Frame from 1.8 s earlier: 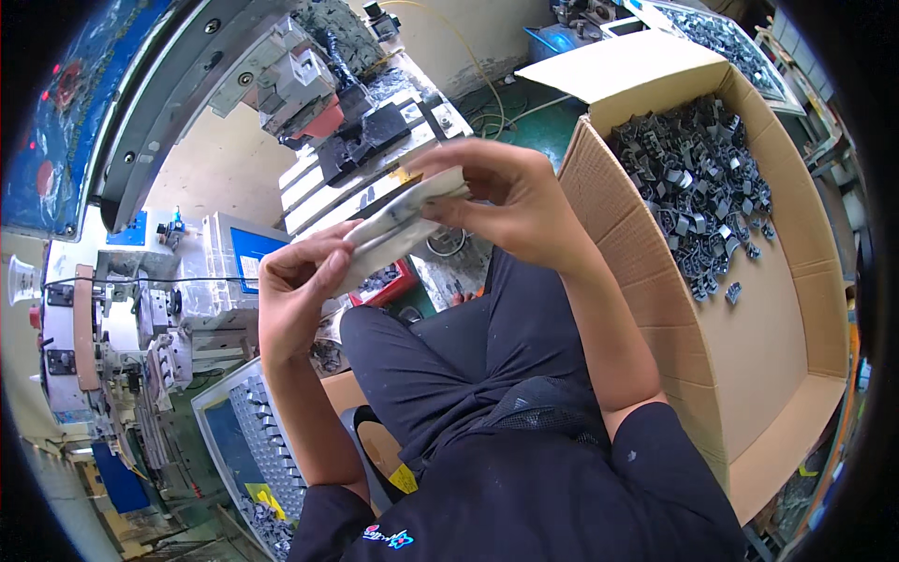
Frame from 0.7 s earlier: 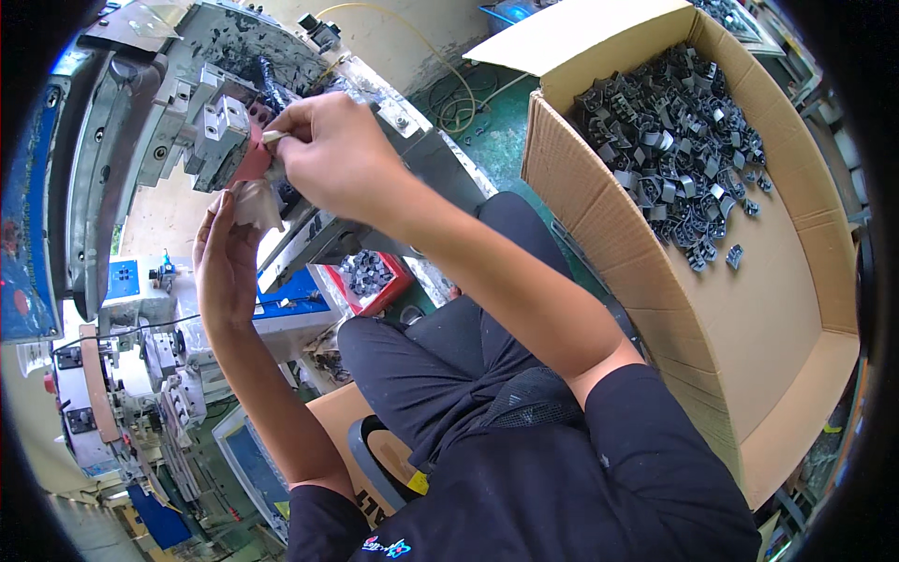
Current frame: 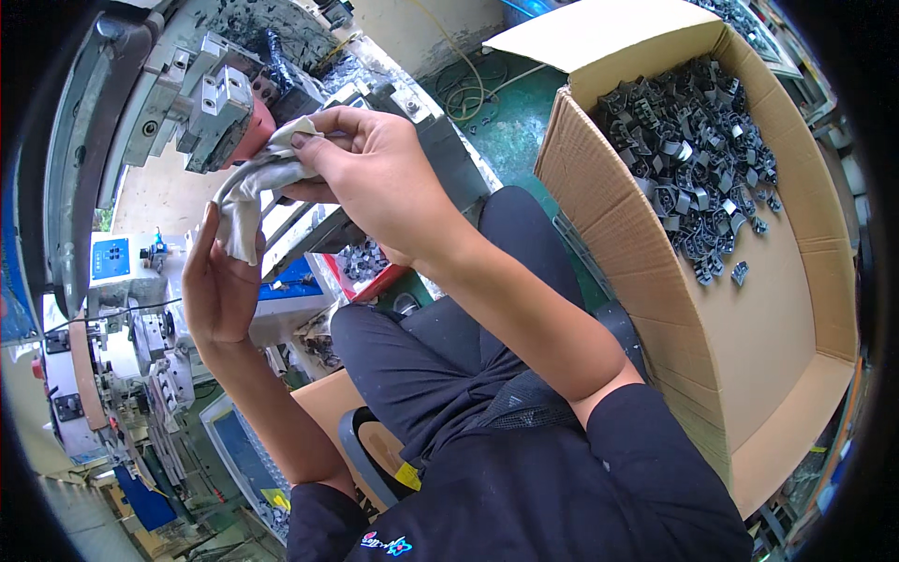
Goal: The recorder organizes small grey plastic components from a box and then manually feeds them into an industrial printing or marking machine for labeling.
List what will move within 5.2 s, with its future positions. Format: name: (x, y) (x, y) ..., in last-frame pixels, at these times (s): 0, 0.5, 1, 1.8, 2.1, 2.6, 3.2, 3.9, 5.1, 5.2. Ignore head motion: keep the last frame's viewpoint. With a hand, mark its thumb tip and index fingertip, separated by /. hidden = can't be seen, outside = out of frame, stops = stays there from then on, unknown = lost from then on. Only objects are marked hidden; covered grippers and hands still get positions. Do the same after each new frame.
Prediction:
stained white cloth: (257, 183) (316, 162) (265, 144) (305, 99) (318, 96) (265, 213) (252, 312) (270, 92) (319, 68) (285, 81)
left hand: (204, 215)/(233, 192) (257, 183)/(256, 179) (202, 180)/(206, 168) (222, 147)/(207, 141) (235, 147)/(220, 138) (201, 260)/(191, 241) (240, 363)/(244, 314) (222, 403)/(243, 364) unknown
right hand: (297, 139)/(286, 137) (362, 98)/(362, 98) (317, 79)/(313, 82) (360, 44)/(353, 47) (388, 30)/(384, 33) (321, 144)/(314, 152) (301, 348)/(272, 316) (288, 102)/(293, 100) (340, 77)/(329, 72) (297, 90)/(288, 89)

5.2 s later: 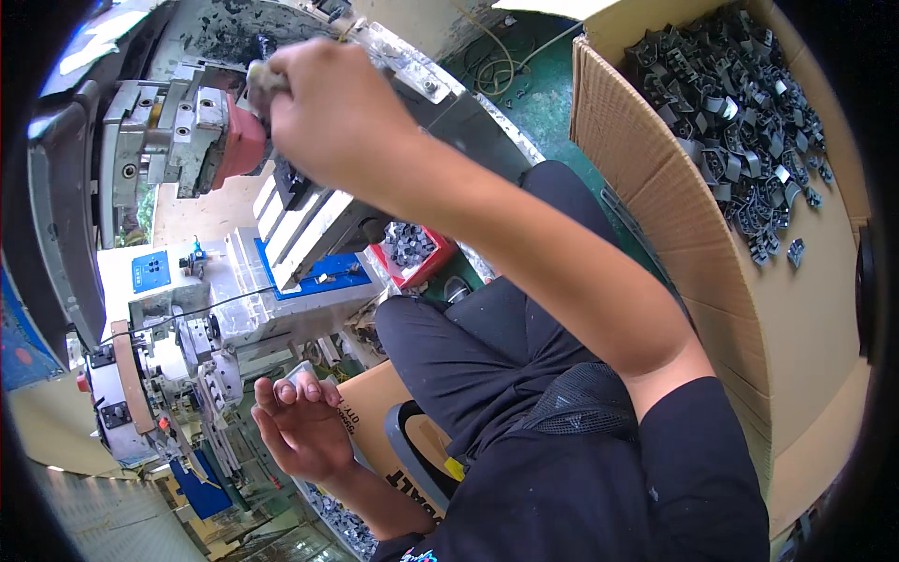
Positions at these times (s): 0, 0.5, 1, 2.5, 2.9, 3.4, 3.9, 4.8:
stained white cloth: (264, 87) (278, 152) (354, 36) (373, 315) (350, 345) stops
left hand: (251, 415)/(257, 377) (290, 390)/(301, 357) (355, 356)/(366, 342) (360, 341)/(368, 319) (363, 320)/(369, 311) (415, 313)/(408, 309) stops
right hand: (280, 94)/(274, 94) (297, 123)/(273, 119) (355, 19)/(349, 28) (398, 326)/(381, 282) (480, 284)/(472, 260) (313, 199)/(308, 186) unknown

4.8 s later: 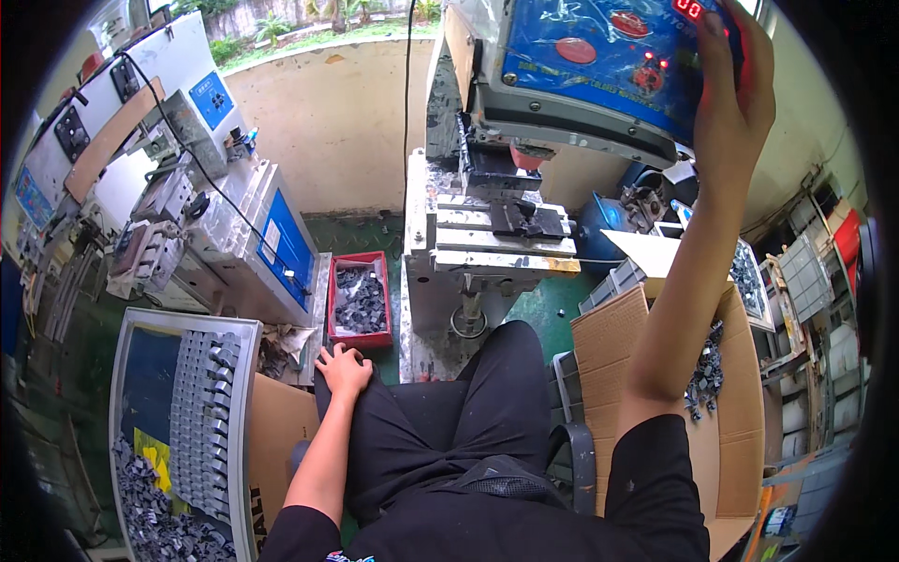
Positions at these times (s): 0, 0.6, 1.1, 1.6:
right hand: (700, 18)/outside (664, 22)/outside (658, 52)/outside (646, 76)/outside

